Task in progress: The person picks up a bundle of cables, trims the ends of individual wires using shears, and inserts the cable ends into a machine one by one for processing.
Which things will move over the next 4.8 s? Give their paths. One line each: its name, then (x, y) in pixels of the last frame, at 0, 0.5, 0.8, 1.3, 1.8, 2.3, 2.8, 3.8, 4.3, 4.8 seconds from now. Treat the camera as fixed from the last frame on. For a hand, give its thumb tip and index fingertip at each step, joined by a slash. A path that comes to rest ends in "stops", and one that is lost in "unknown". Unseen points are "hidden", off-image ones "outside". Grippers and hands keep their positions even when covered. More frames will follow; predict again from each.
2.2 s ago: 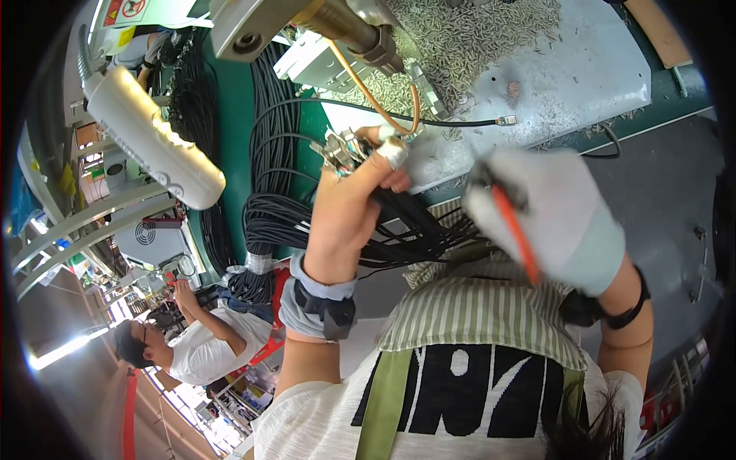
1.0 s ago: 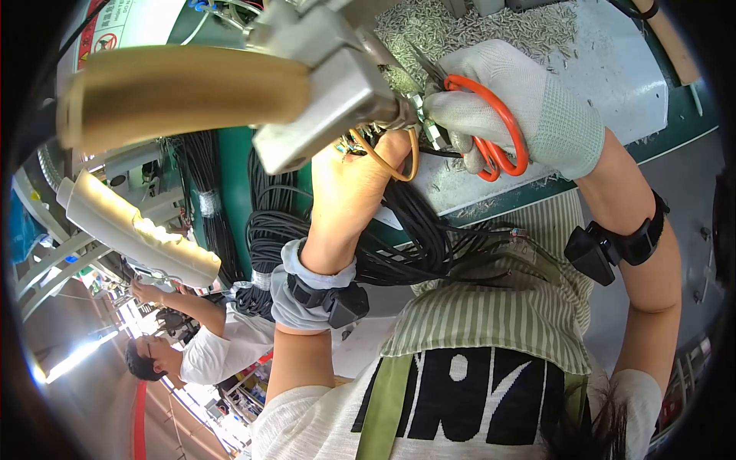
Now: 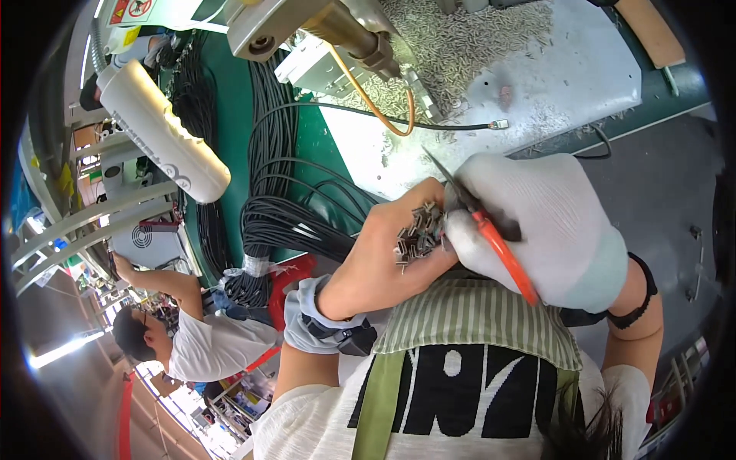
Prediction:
orange-handled shears: (485, 225) (515, 219) (530, 223) (513, 261) (503, 265) (493, 251) (469, 90) (456, 87) (457, 72) (452, 85)
bundle of black cables with metal connectors: (305, 228) (301, 235) (305, 237) (305, 237) (305, 238) (305, 237) (359, 242) (364, 233) (368, 241) (368, 233)
left hand: (450, 234)/(447, 210) (445, 229)/(433, 205) (447, 259)/(466, 242) (448, 279)/(451, 250) (455, 218)/(438, 199) (453, 209)/(437, 194) (393, 116)/(384, 119) (406, 119)/(395, 107) (404, 108)/(395, 105) (407, 118)/(397, 109)
right hand: (480, 204)/(494, 188) (490, 210)/(494, 211) (503, 244)/(504, 256) (476, 266)/(471, 255) (492, 248)/(500, 230) (480, 229)/(487, 218) (436, 106)/(450, 96) (420, 108)/(440, 115) (422, 89)/(430, 91) (418, 101)/(439, 117)

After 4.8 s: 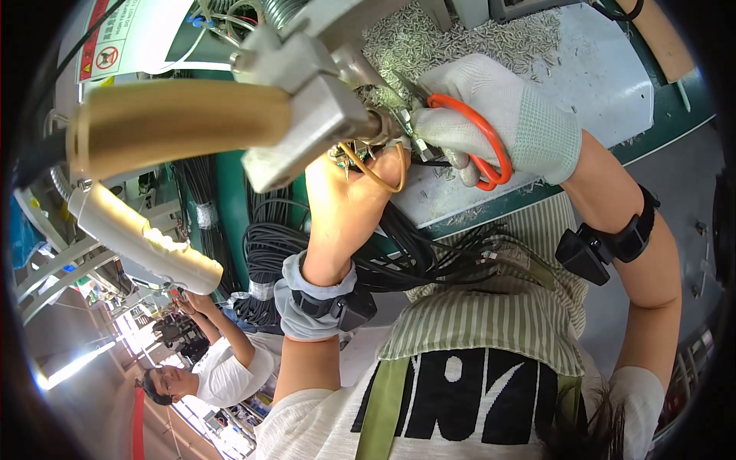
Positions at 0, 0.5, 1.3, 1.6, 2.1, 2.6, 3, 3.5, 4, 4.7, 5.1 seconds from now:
orange-handled shears: (454, 106) (457, 105) (466, 98) (464, 103) (466, 100) (597, 186) (503, 283) (528, 279) (546, 269) (525, 282) (531, 279)
bundle of black cables with metal connectors: (370, 267) (370, 263) (386, 271) (384, 267) (384, 264) (294, 263) (283, 279) (290, 291) (311, 286) (311, 275) (310, 275)
left hand: (406, 145)/(395, 132) (404, 144)/(392, 143) (411, 136)/(402, 122) (407, 142)/(401, 129) (412, 139)/(404, 131) (408, 232)/(412, 219) (430, 300)/(427, 267) (454, 319)/(456, 297) (479, 318)/(496, 307) (472, 261)/(470, 240) (478, 253)/(450, 208)
right hand: (418, 127)/(440, 141) (419, 126)/(447, 142) (432, 117)/(444, 128) (427, 130)/(444, 138) (429, 125)/(453, 137) (556, 165)/(570, 156) (455, 299)/(468, 285) (478, 298)/(500, 292) (511, 309)/(516, 302) (508, 269)/(509, 256) (505, 264)/(510, 244)

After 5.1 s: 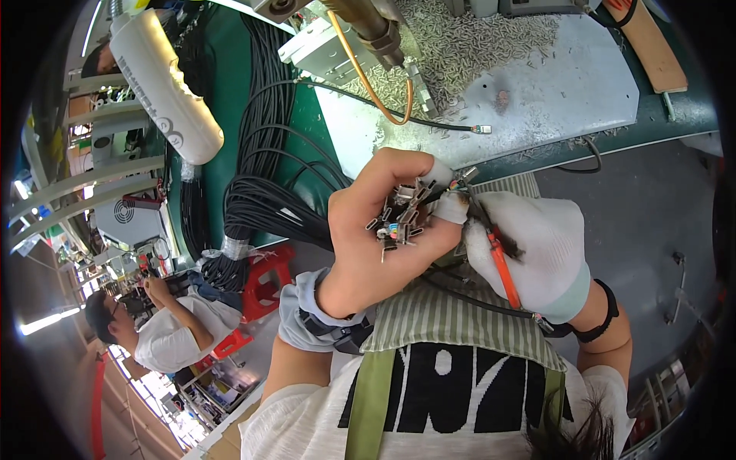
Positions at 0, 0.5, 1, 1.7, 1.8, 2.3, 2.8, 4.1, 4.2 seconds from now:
orange-handled shears: (496, 246) (501, 248) (490, 233) (461, 84) (454, 77) (453, 68) (446, 78) (513, 196) (511, 193)
bundle of black cables with metal connectors: (293, 216) (294, 219) (298, 218) (359, 226) (350, 224) (358, 214) (356, 217) (293, 211) (293, 211)
left hand: (448, 215)/(427, 170) (454, 210)/(434, 175) (448, 201)/(435, 180) (389, 104)/(387, 107) (391, 103)/(386, 110) (404, 105)/(397, 102) (388, 120)/(382, 112) (446, 199)/(438, 162) (448, 189)/(436, 154)
right hand: (472, 230)/(478, 212) (477, 231)/(480, 213) (483, 212)/(482, 188) (438, 86)/(455, 99) (426, 83)/(438, 102) (429, 81)/(446, 100) (416, 91)/(438, 110) (479, 194)/(486, 167) (479, 193)/(485, 166)

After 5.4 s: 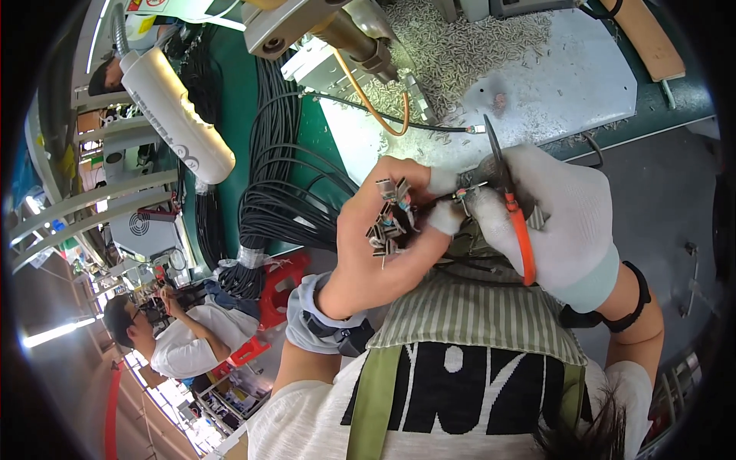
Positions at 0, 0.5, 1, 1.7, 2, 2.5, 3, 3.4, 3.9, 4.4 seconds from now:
orange-handled shears: (513, 209) (496, 241) (481, 228) (474, 225) (476, 223) (465, 95) (456, 82) (459, 85) (541, 139) (496, 198)
bundle of black cables with metal connectors: (299, 223) (297, 225) (299, 223) (300, 224) (301, 221) (367, 236) (366, 221) (367, 235) (362, 231) (298, 218)
left hand: (448, 207)/(440, 182) (444, 196)/(427, 178) (446, 192)/(427, 175) (442, 193)/(426, 168) (438, 189)/(423, 166) (391, 114)/(391, 116) (405, 109)/(401, 128) (404, 114)/(403, 121) (351, 140)/(364, 143) (446, 232)/(436, 198)
right hand: (484, 207)/(490, 177) (482, 222)/(482, 204) (477, 204)/(477, 184) (471, 208)/(469, 183) (460, 205)/(461, 189) (438, 100)/(466, 114) (435, 97)/(446, 113) (435, 116)/(447, 117) (504, 138)/(515, 136) (462, 204)/(470, 188)

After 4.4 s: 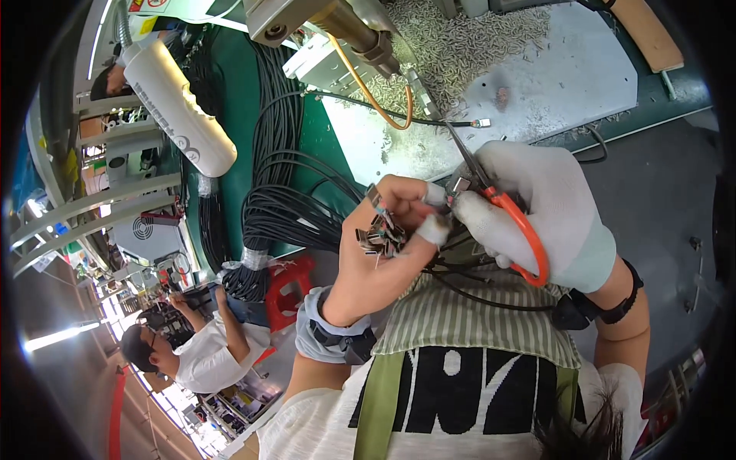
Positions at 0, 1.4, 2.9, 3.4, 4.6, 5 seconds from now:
orange-handled shears: (499, 201) (505, 246) (463, 86) (460, 83) (468, 213) (508, 197)
bundle of black cables with metal connectors: (301, 223) (304, 220) (367, 242) (360, 234) (293, 223) (298, 218)
left hand: (450, 236)/(439, 203) (449, 220)/(430, 200) (394, 115)/(391, 116) (404, 115)/(396, 118) (434, 222)/(422, 170) (439, 226)/(422, 183)
right hand: (465, 209)/(473, 192) (496, 246)/(499, 222) (435, 87)/(456, 106) (430, 116)/(451, 116) (444, 203)/(454, 181) (467, 194)/(480, 208)

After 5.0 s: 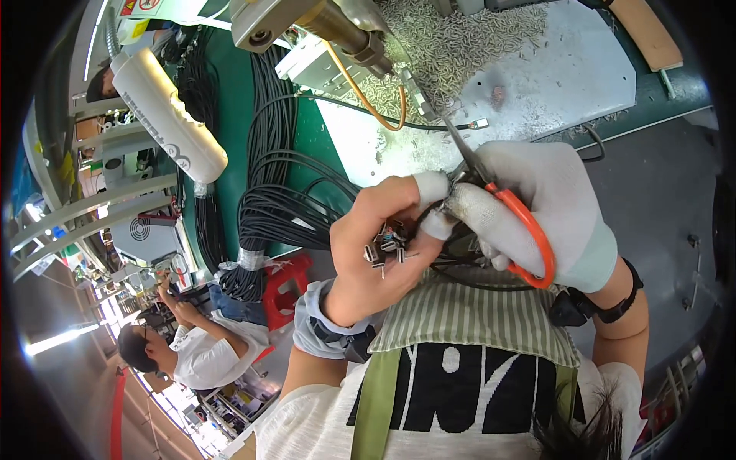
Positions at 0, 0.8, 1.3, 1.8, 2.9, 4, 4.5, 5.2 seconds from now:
orange-handled shears: (503, 199) (508, 230) (507, 255) (493, 245) (455, 95) (421, 240) (442, 230) (537, 210)
bundle of black cables with metal connectors: (297, 221) (298, 216) (308, 223) (298, 226) (360, 244) (293, 224) (300, 220) (313, 222)
left hand: (435, 226)/(418, 184) (443, 219)/(433, 196) (461, 225)/(456, 213) (446, 204)/(434, 188) (401, 138)/(394, 122) (364, 164)/(400, 148) (393, 151)/(430, 143) (464, 249)/(471, 223)
right hand: (462, 197)/(475, 209) (508, 201)/(506, 175) (488, 249)/(499, 244) (476, 231)/(492, 227) (428, 129)/(432, 125) (414, 231)/(416, 200) (438, 218)/(447, 198) (502, 217)/(502, 244)

